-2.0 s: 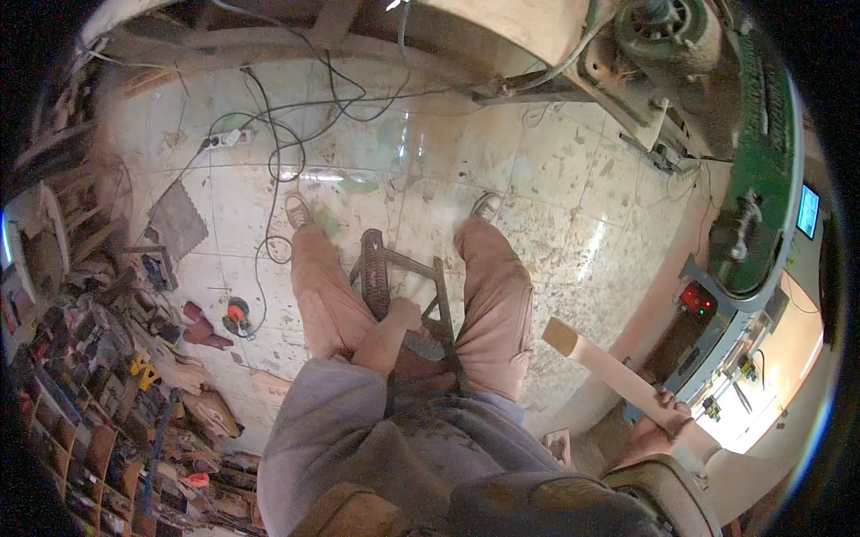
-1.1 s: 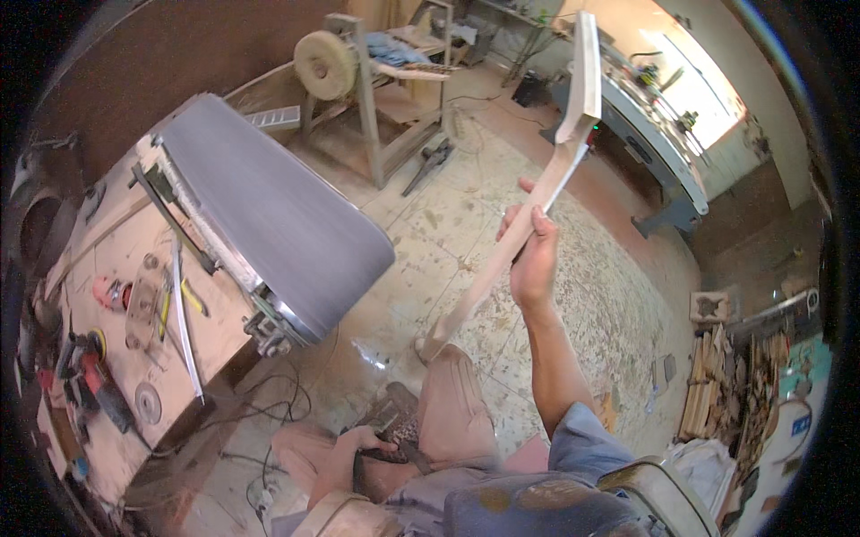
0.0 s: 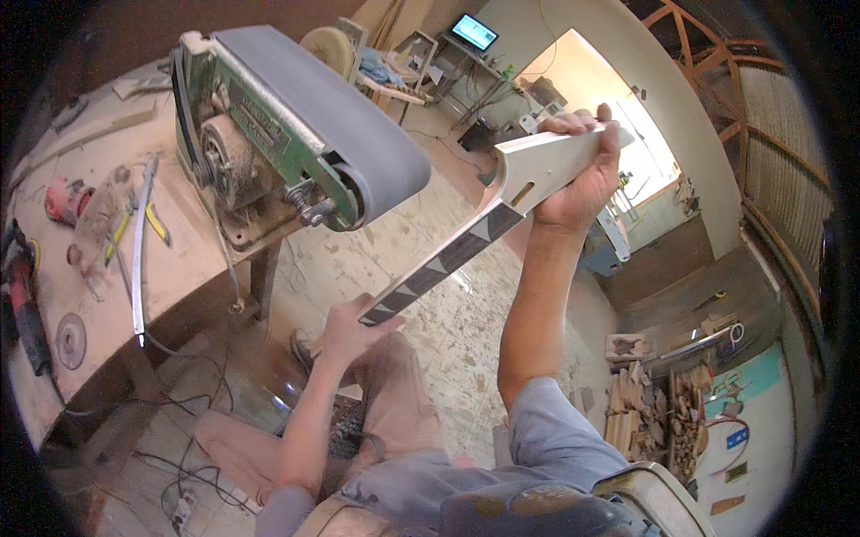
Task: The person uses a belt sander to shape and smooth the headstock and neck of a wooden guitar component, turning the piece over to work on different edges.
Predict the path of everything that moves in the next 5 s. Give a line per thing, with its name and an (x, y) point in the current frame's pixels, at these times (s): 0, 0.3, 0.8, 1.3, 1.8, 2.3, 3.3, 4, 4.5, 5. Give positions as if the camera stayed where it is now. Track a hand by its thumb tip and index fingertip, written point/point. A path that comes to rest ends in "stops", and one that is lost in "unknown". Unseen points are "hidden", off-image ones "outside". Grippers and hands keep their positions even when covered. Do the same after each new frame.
wooden guitar neck with dark fretboard: (464, 246) (435, 234) (425, 238) (426, 241) (425, 244) (427, 244) (426, 247) (422, 252) (426, 256) (429, 256)
left hand: (399, 320)/(377, 299) (377, 301)/(363, 290) (372, 299)/(358, 288) (373, 304)/(361, 291) stops
right hand: (621, 130)/(601, 106) (592, 114)/(574, 99) (575, 116)/(557, 110) (573, 118)/(552, 118) (575, 121)/(551, 125) (577, 123)/(551, 125) (568, 126)/(538, 130) (548, 122)/(531, 134) (575, 137)/(550, 142) (576, 146)/(551, 143)

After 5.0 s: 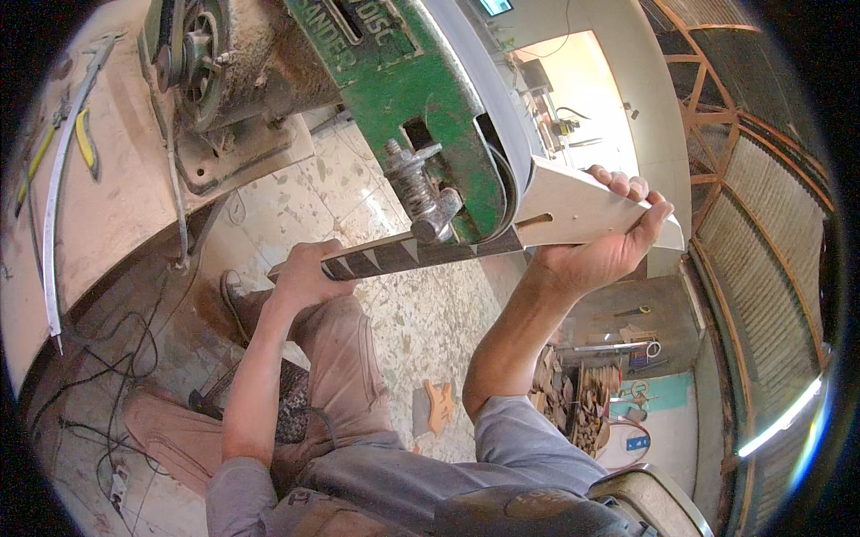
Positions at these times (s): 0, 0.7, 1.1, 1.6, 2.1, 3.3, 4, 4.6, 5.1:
wooden guitar neck with dark fretboard: (457, 251) (460, 252) (464, 244) (486, 226) (471, 237) (461, 240) (459, 245) (456, 244) (483, 224)
left hand: (348, 283)/(340, 259) (348, 284)/(341, 261) (353, 282)/(341, 253) (368, 272)/(354, 250) (358, 280)/(346, 254) (356, 284)/(344, 252) (354, 283)/(347, 259) (355, 281)/(343, 257) (364, 272)/(345, 245)
right hand: (669, 217)/(652, 203) (670, 229)/(655, 208) (670, 195)/(654, 180) (703, 184)/(686, 163) (696, 195)/(676, 175) (681, 198)/(654, 180) (679, 209)/(662, 192) (671, 222)/(654, 198) (696, 182)/(673, 157)

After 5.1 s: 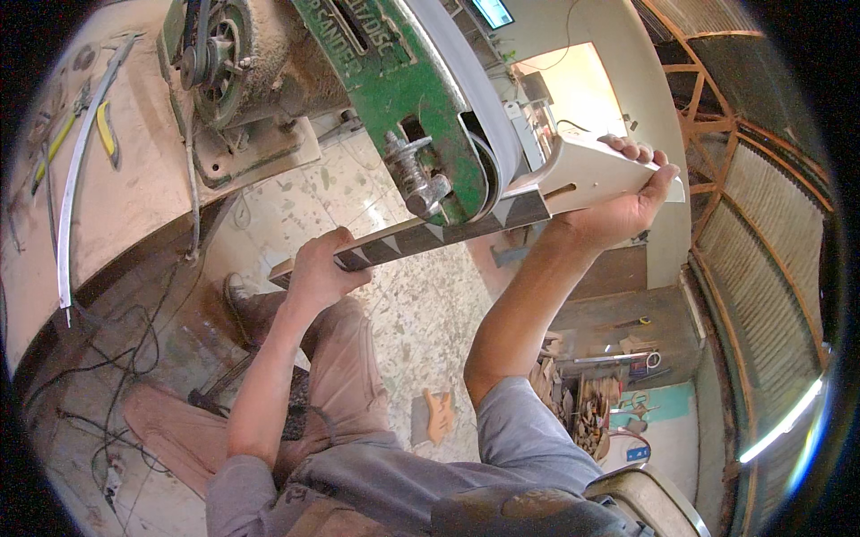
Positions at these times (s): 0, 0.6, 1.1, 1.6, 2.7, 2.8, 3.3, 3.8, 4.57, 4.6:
wooden guitar neck with dark fretboard: (477, 223) (463, 234) (459, 237) (452, 238) (487, 255) (480, 247) (465, 219) (461, 234) (456, 241) (455, 241)
left hand: (365, 271)/(347, 246) (360, 276)/(347, 255) (360, 281)/(347, 256) (363, 287)/(356, 263) (387, 289)/(364, 271) (377, 279)/(356, 259) (359, 262)/(345, 236) (363, 271)/(350, 244) (363, 280)/(355, 255) (363, 279)/(353, 254)
right hand: (679, 177)/(656, 155) (674, 185)/(652, 167) (664, 184)/(647, 172) (653, 197)/(629, 181) (660, 211)/(642, 192) (664, 207)/(645, 187) (678, 181)/(652, 155) (675, 192)/(657, 170) (668, 203)/(646, 172) (668, 204)/(646, 173)

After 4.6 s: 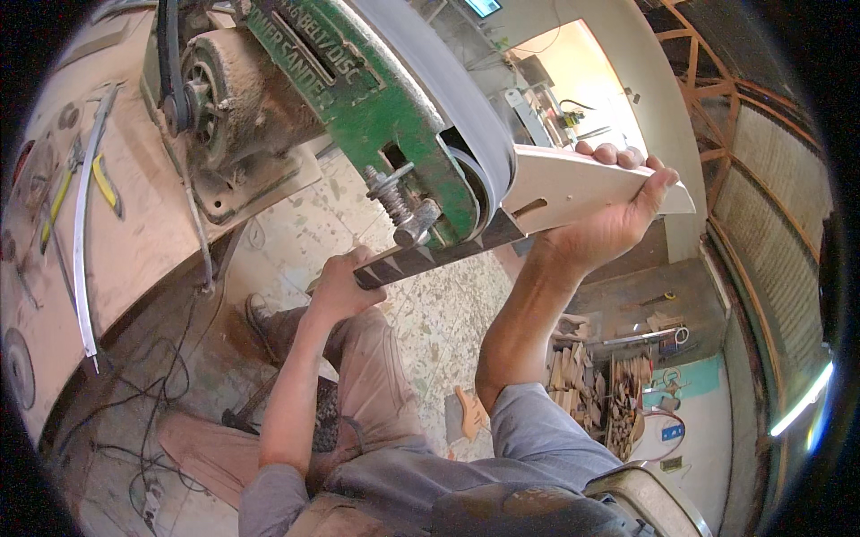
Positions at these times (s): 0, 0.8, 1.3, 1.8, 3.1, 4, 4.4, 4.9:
wooden guitar neck with dark fretboard: (465, 247) (468, 239) (459, 242) (479, 263) (456, 291) (623, 328) (630, 318) (643, 246)
left hand: (380, 291)/(369, 266) (384, 289)/(376, 264) (380, 294)/(372, 265) (378, 302)/(373, 287) (410, 351)/(413, 322) (721, 250)/(686, 202) (720, 232)/(683, 177) outside
right hand: (676, 189)/(651, 158) (679, 178)/(657, 158) (668, 181)/(649, 171) (650, 203)/(620, 174) (588, 311)/(565, 255) (590, 313)/(632, 246) (588, 313)/(632, 242) (595, 223)/(628, 159)

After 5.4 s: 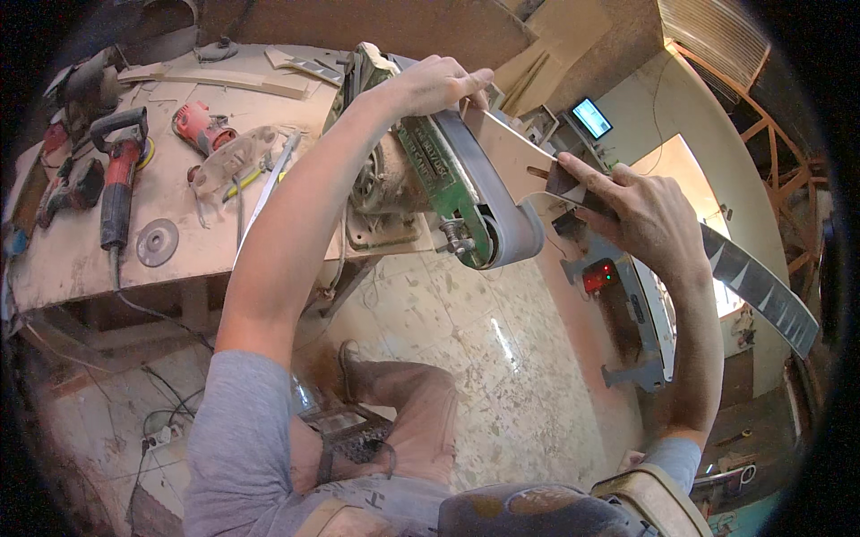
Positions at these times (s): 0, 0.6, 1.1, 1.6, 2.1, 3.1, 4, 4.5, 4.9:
wooden guitar neck with dark fretboard: (621, 211) (613, 195) (615, 198) (614, 196) (611, 195) (603, 185) (599, 180) (595, 173) (593, 168)
left hand: (494, 78)/(479, 103) (485, 67)/(471, 98) (492, 104)/(467, 101) (491, 116)/(462, 100) (492, 118)/(462, 101) (498, 120)/(456, 98) (495, 115)/(454, 99) (489, 109)/(449, 93) (488, 109)/(447, 91)
right hand: (590, 216)/(569, 157) (577, 204)/(557, 146) (583, 203)/(554, 146) (592, 203)/(570, 146) (592, 206)/(567, 145) (582, 195)/(563, 141) (581, 191)/(563, 140) (578, 180)/(559, 132) (578, 179)/(559, 129)

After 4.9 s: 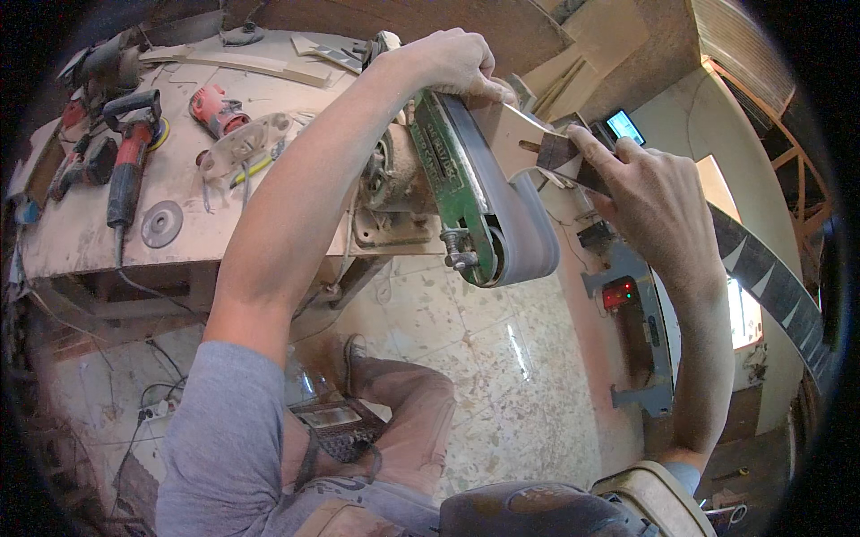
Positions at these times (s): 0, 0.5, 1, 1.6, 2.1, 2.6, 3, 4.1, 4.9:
wooden guitar neck with dark fretboard: (622, 181) (631, 205) (635, 210) (653, 220) (649, 372) (606, 392) (601, 411) (590, 425) (659, 353)
left hand: (511, 107)/(468, 85) (504, 101)/(477, 96) (501, 102)/(481, 101) (515, 88)/(499, 89) (626, 184)/(638, 164) (614, 337)/(660, 335) (612, 353)/(652, 344) (609, 367)/(611, 328) (541, 138)/(551, 108)
right hand: (604, 192)/(586, 133) (615, 214)/(598, 154) (620, 224)/(602, 161) (628, 233)/(623, 168) (629, 374)/(633, 313) (597, 405)/(610, 359) (585, 424)/(611, 383) (563, 422)/(589, 386) (625, 343)/(652, 291)

